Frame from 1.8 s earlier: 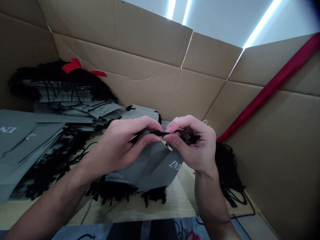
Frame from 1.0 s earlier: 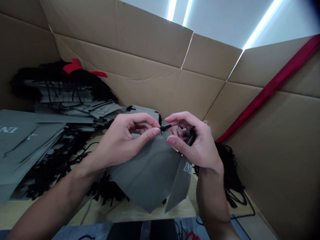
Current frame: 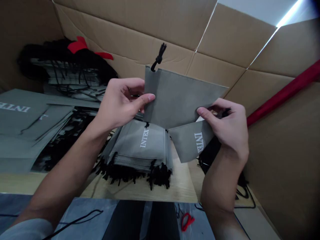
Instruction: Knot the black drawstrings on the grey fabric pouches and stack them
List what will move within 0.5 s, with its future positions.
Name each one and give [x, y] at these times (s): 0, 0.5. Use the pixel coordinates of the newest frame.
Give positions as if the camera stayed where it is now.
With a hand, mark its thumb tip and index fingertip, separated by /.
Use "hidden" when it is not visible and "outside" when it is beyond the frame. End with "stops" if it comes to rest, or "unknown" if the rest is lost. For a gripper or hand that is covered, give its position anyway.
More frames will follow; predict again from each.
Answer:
grey INTEX drawstring pouch: [178, 99] [159, 126]
grey INTEX drawstring pouch: [193, 140] [195, 149]
left hand: [159, 97]/[150, 101] [136, 116]/[149, 120]
right hand: [194, 108]/[202, 116] [188, 126]/[179, 128]

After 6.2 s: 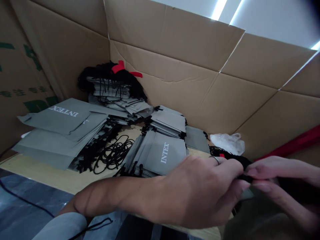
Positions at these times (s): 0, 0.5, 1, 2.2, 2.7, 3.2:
grey INTEX drawstring pouch: [260, 217] outside outside [258, 233] [262, 230] outside
grey INTEX drawstring pouch: hidden [251, 186] [261, 190] [253, 192] [208, 165] [196, 159]
left hand: [251, 195]/[248, 193] outside/[243, 226] outside outside outside outside
right hand: [252, 181]/[250, 171] [281, 233]/[267, 227] outside [237, 213]/[220, 189] [195, 137]/[196, 137] [183, 132]/[183, 130]

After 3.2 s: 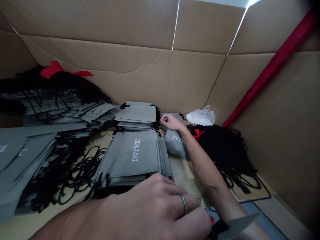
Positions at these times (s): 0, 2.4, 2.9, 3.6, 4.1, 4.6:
grey INTEX drawstring pouch: [235, 227] [208, 219] [210, 196] [163, 207] [153, 202] [145, 206]
grey INTEX drawstring pouch: [176, 143] [188, 137] [219, 145] [200, 152] [191, 160] [187, 166]
left hand: outside/[196, 234] [176, 165]/[177, 168] [160, 129]/[160, 142] [148, 125]/[153, 133] [146, 117]/[145, 140] [153, 125]/[149, 144]
right hand: [157, 122]/[158, 120] [174, 111]/[173, 111] [216, 166]/[224, 163] [190, 122]/[191, 129] [169, 129]/[166, 122] [155, 142]/[180, 133]

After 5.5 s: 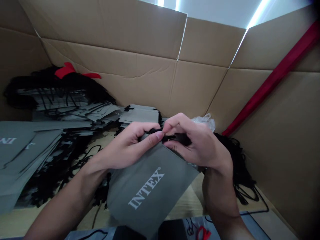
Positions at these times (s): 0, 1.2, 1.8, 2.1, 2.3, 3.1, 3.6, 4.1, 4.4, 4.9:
grey INTEX drawstring pouch: [147, 187] [142, 180] [144, 175] [144, 173] [144, 173] [143, 172] [143, 171] [153, 135] [149, 122] [165, 139]
grey INTEX drawstring pouch: hidden [183, 203] [185, 202] [183, 201] [186, 201] [189, 204] [191, 204] [195, 147] [184, 141] [189, 150]
left hand: [166, 134]/[160, 147] [154, 124]/[149, 137] [157, 124]/[145, 136] [158, 124]/[147, 137] [158, 124]/[148, 137] [159, 122]/[146, 135] [158, 122]/[142, 135] [137, 100]/[137, 108] [133, 96]/[134, 103] [147, 104]/[148, 108]
right hand: [163, 142]/[166, 136] [153, 129]/[164, 132] [153, 127]/[164, 132] [151, 127]/[163, 132] [154, 126]/[164, 132] [153, 122]/[164, 132] [154, 120]/[164, 132] [181, 135]/[193, 126] [178, 138]/[162, 127] [186, 121]/[187, 134]

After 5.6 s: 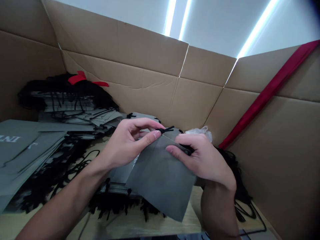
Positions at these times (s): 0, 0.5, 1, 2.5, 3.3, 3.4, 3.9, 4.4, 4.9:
grey INTEX drawstring pouch: [162, 175] [162, 175] [160, 196] [141, 210] [149, 210] [147, 210] [151, 207] [135, 204] [157, 207]
grey INTEX drawstring pouch: hidden hidden [176, 163] [167, 181] [168, 176] [168, 176] [169, 173] [168, 174] [183, 187]
left hand: [164, 134]/[165, 130] [166, 134]/[159, 129] [171, 137]/[164, 136] [158, 154]/[159, 154] [160, 152]/[160, 156] [159, 152]/[160, 155] [159, 152]/[162, 159] [168, 151]/[167, 142] [170, 149]/[171, 143]
right hand: [165, 148]/[186, 157] [170, 140]/[173, 140] [169, 139]/[169, 138] [165, 153]/[165, 151] [167, 153]/[167, 152] [167, 154]/[168, 151] [169, 149]/[167, 149] [170, 145]/[172, 145] [166, 145]/[171, 141]

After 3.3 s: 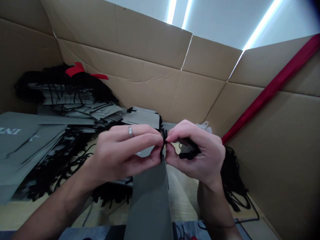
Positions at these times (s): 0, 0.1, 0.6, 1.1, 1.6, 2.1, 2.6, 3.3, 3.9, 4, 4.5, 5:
grey INTEX drawstring pouch: [150, 200] [148, 200] [152, 197] [136, 194] [158, 197] [158, 195] [156, 195] [148, 193] [134, 193] [133, 193] [140, 190] [144, 190]
grey INTEX drawstring pouch: [168, 169] [168, 168] [169, 165] [169, 166] [184, 179] [180, 173] [179, 168] [178, 177] [180, 171] [178, 169] [179, 168] [175, 171]
left hand: [161, 145]/[162, 149] [160, 146]/[161, 148] [160, 146]/[163, 152] [170, 145]/[169, 135] [171, 142]/[172, 137] [169, 147]/[171, 144] [169, 146]/[171, 149] [170, 146]/[166, 155] [161, 138]/[154, 153] [160, 136]/[155, 151] [165, 143]/[158, 154] [163, 144]/[163, 151]
right hand: [168, 147]/[168, 145] [168, 148]/[169, 145] [170, 143]/[168, 142] [171, 139]/[173, 139] [167, 139]/[172, 135] [165, 141]/[172, 140] [165, 138]/[173, 137] [159, 157]/[164, 144] [162, 154]/[170, 137] [163, 149]/[171, 134] [165, 147]/[165, 131] [156, 154]/[162, 142]

